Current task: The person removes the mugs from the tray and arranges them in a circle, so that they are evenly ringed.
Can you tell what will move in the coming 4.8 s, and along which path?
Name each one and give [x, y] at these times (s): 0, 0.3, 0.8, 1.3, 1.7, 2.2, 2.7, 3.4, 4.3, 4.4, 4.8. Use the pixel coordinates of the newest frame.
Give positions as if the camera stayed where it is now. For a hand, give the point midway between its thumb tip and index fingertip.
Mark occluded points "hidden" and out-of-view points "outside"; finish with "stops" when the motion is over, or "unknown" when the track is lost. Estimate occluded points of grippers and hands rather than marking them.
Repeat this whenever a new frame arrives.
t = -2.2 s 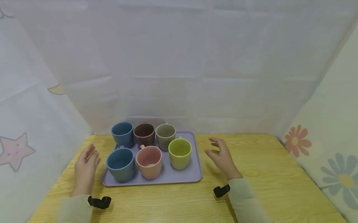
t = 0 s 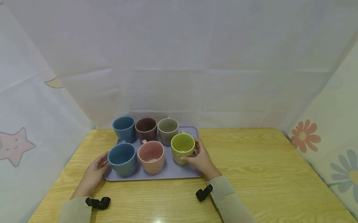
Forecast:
yellow-green mug: [183, 148] [184, 148] [190, 146] [203, 140] [213, 137] [228, 136] [243, 133] [253, 131] stops
right hand: [181, 147] [181, 147] [186, 145] [200, 139] [210, 137] [225, 136] [241, 131] [251, 129] [253, 130] [252, 130] [257, 128]

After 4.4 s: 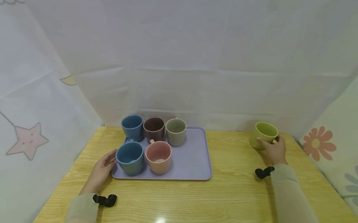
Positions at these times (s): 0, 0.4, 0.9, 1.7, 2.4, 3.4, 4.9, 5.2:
pink mug: [159, 157] [159, 157] [159, 157] [159, 157] [159, 157] [159, 157] [205, 145] [219, 140]
right hand: [262, 134] [268, 132] [232, 131] [175, 149] [158, 153] [156, 153] [203, 140] [216, 136]

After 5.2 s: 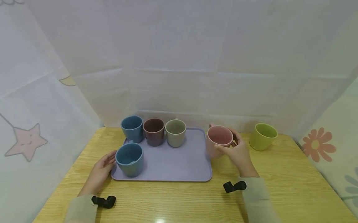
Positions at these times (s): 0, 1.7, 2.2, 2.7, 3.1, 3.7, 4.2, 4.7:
pink mug: [219, 141] hidden hidden [249, 144] stops

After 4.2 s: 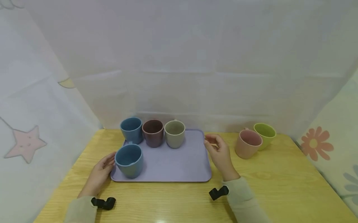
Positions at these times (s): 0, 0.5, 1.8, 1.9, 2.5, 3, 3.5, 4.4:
gray mug: [175, 134] [175, 134] [175, 133] [175, 133] [179, 133] [182, 140] [188, 146] [216, 147]
right hand: [200, 139] [182, 137] [172, 130] [172, 130] [176, 131] [179, 136] [185, 142] [215, 144]

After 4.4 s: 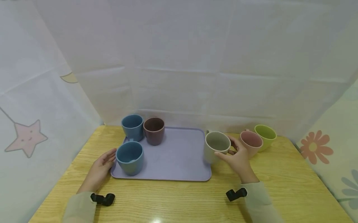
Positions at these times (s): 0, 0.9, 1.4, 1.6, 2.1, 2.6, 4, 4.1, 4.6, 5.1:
gray mug: [216, 147] [233, 158] [240, 160] [243, 161] [244, 161] [248, 163] stops
right hand: [216, 144] [232, 155] [240, 157] [242, 158] [245, 159] [249, 161] [262, 151] [265, 150] [239, 158] [200, 166]

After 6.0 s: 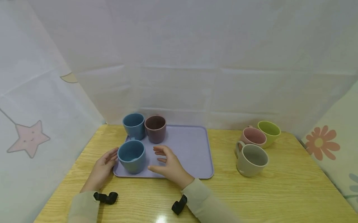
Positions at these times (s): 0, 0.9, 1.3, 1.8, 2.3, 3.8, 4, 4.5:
blue mug: [132, 156] [132, 156] [132, 156] [133, 156] [139, 158] [179, 148] [188, 145] [211, 141]
right hand: [146, 157] [131, 152] [129, 152] [130, 153] [135, 155] [175, 145] [185, 142] [209, 138]

